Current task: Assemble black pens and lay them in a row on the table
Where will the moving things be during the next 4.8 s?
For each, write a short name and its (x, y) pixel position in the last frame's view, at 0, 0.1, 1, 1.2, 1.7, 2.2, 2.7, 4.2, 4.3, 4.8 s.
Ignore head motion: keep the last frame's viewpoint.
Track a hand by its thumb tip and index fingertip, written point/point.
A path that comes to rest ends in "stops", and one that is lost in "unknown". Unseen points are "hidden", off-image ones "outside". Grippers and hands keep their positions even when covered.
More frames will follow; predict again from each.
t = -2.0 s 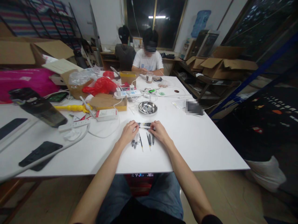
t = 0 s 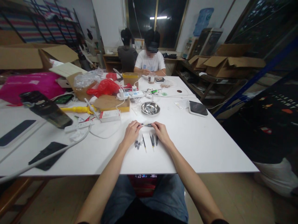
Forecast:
left hand: (143, 126)/(143, 127) (142, 126)/(143, 126) (140, 127)/(140, 132) (139, 127)/(139, 132) (139, 126)/(139, 131) (143, 126)/(143, 128) (142, 127)/(143, 130) (144, 128)/(144, 129) (146, 129)/(146, 129) (137, 126)/(139, 129)

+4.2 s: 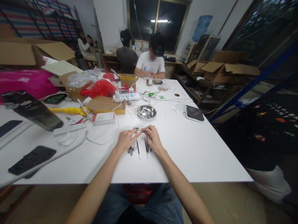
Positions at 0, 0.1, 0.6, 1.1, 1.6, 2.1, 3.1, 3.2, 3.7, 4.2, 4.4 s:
black pen: (141, 131) (142, 132) (141, 129) (143, 139) (146, 149) (148, 146) stops
black ink refill: hidden hidden hidden (137, 127) (137, 127) (138, 126) (141, 129) (140, 128) (146, 137) (142, 145) (143, 147)
clear pen barrel: hidden hidden hidden hidden hidden hidden hidden hidden (128, 134) (128, 145) (128, 146)
left hand: (139, 133)/(138, 134) (140, 134)/(140, 134) (131, 131)/(133, 134) (130, 130)/(132, 133) (131, 130)/(132, 133) (133, 130)/(134, 133) (137, 132)/(138, 135) (137, 132)/(138, 133) (130, 131)/(131, 129) (131, 134)/(131, 134) (133, 135)/(131, 136)
right hand: (146, 133)/(141, 132) (144, 133)/(140, 133) (146, 133)/(144, 135) (137, 147)/(135, 149) (139, 139)/(137, 140) (154, 132)/(153, 134) (145, 125)/(144, 126) (145, 123)/(146, 126) (146, 129)/(147, 128) (140, 137)/(139, 137) (139, 139)/(139, 140)

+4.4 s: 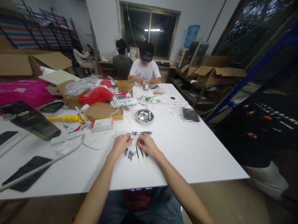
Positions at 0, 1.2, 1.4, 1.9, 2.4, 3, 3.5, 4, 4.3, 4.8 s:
left hand: (132, 139)/(130, 140) (130, 131)/(130, 135) (133, 128)/(133, 131) (132, 132)/(133, 133) (133, 133)/(134, 135) (135, 134)/(137, 131) (135, 134)/(135, 135) (131, 135)/(134, 138) stops
right hand: (138, 143)/(137, 144) (149, 133)/(148, 134) (147, 133)/(148, 134) (148, 134)/(148, 135) (147, 135)/(148, 136) (147, 133)/(146, 134) (145, 130)/(145, 137) (143, 133)/(141, 136) stops

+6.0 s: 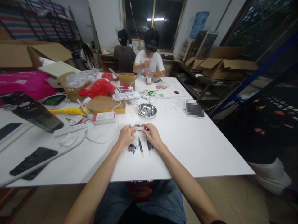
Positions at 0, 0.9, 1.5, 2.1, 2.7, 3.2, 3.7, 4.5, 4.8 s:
black pen: (141, 130) (141, 129) (144, 127) (142, 128) hidden hidden (149, 143) stops
black ink refill: hidden hidden hidden hidden (136, 125) (138, 127) (138, 124) (141, 127) (149, 122)
left hand: (134, 130)/(135, 134) (140, 130)/(135, 134) (138, 129)/(140, 128) (138, 130)/(137, 133) (132, 127)/(132, 130) (132, 128)/(133, 131) (133, 127)/(134, 130) (139, 130)/(139, 133) (136, 127)/(137, 128)
right hand: (142, 130)/(141, 130) (144, 130)/(141, 129) (144, 128)/(143, 129) (144, 129)/(143, 129) (139, 140)/(137, 143) (137, 141)/(136, 143) (154, 127)/(153, 126) (146, 123)/(145, 123) (155, 117)/(154, 121)

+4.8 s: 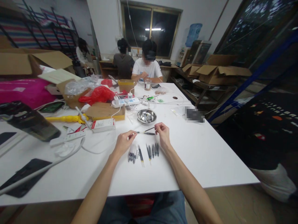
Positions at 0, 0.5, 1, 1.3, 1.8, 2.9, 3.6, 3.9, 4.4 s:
black ink refill: (149, 129) (145, 148) (144, 151) stops
left hand: (136, 135)/(137, 135) (132, 138)/(133, 137) (132, 141)/(135, 137) (133, 141)/(135, 137) (135, 139)/(136, 138) (134, 133)/(134, 130) (131, 138)/(128, 146) (132, 140)/(129, 147) (133, 137)/(128, 144)
right hand: (155, 124)/(155, 128) (141, 138)/(142, 138) (139, 143)/(141, 145) (140, 143)/(141, 145) (144, 137)/(144, 139) (151, 129)/(149, 135) stops

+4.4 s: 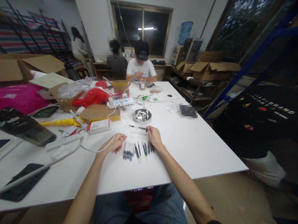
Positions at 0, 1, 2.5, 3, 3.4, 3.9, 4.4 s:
black pen: (140, 128) (139, 133) (136, 136) (137, 137) (136, 134) (137, 133) hidden
left hand: (128, 136)/(123, 143) (130, 136)/(135, 136) (129, 137)/(132, 138) (129, 137)/(131, 139) (135, 135)/(131, 139) (130, 134)/(131, 138) (128, 132)/(128, 135)
right hand: (147, 127)/(146, 132) (143, 130)/(143, 136) (137, 137)/(136, 137) (137, 137)/(135, 138) (141, 134)/(136, 133) (142, 132)/(141, 133) (134, 148)/(134, 150)

